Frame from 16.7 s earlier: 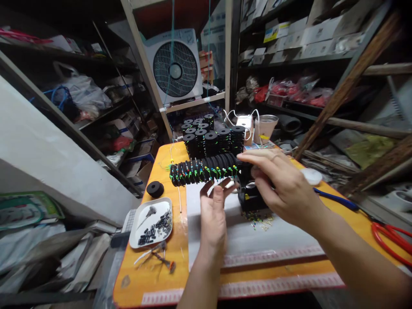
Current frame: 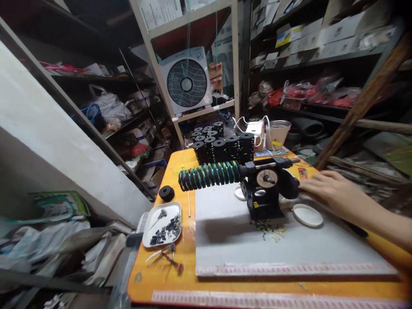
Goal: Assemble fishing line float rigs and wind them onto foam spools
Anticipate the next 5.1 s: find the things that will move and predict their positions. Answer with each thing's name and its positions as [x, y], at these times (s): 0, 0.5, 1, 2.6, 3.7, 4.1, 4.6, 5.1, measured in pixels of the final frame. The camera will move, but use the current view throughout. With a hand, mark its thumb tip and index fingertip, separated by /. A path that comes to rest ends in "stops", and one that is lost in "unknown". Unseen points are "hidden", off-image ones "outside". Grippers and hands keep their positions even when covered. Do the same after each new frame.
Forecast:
black winder crank handle: [300, 186] [298, 180] hidden [314, 160] [293, 166] [297, 176] stops

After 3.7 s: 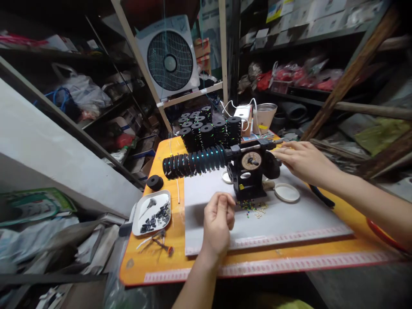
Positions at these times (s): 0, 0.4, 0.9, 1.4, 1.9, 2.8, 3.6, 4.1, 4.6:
black winder crank handle: [277, 148] [280, 157] [280, 159] [281, 158] [281, 157] stops
left hand: [224, 194]/[231, 207] [231, 202]/[239, 217] [235, 223]/[240, 240] [237, 231]/[240, 247] [236, 230]/[244, 245] [238, 234]/[249, 248] [235, 242]/[256, 260] [232, 260]/[261, 281] [160, 251]/[168, 246]
right hand: [276, 158]/[270, 155] [275, 164]/[271, 157] [274, 165]/[271, 157] [275, 158]/[273, 149] [269, 159]/[268, 147] [275, 154]/[281, 125] [161, 172]/[166, 167] unknown

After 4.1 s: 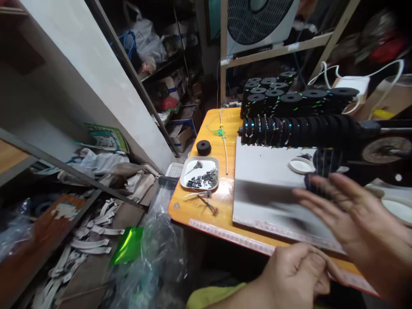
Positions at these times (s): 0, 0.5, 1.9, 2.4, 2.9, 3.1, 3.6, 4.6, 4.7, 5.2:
bundle of line stoppers with orange tip: [209, 205] [210, 208] [254, 227] [216, 241] [170, 266] [236, 234] [265, 219] [253, 238] [255, 238] [227, 242]
small beige cloth: hidden [311, 230] hidden [277, 204] [291, 209] [299, 203] [295, 198] [306, 209] [307, 211] [306, 216]
left hand: [319, 251]/[348, 287] [209, 206]/[216, 205] [286, 228]/[281, 234] [221, 240]/[225, 238] [169, 280]/[176, 272] [247, 241]/[247, 252] [277, 220]/[271, 220] [266, 236]/[267, 249] [267, 235]/[269, 248] [233, 233]/[242, 241]

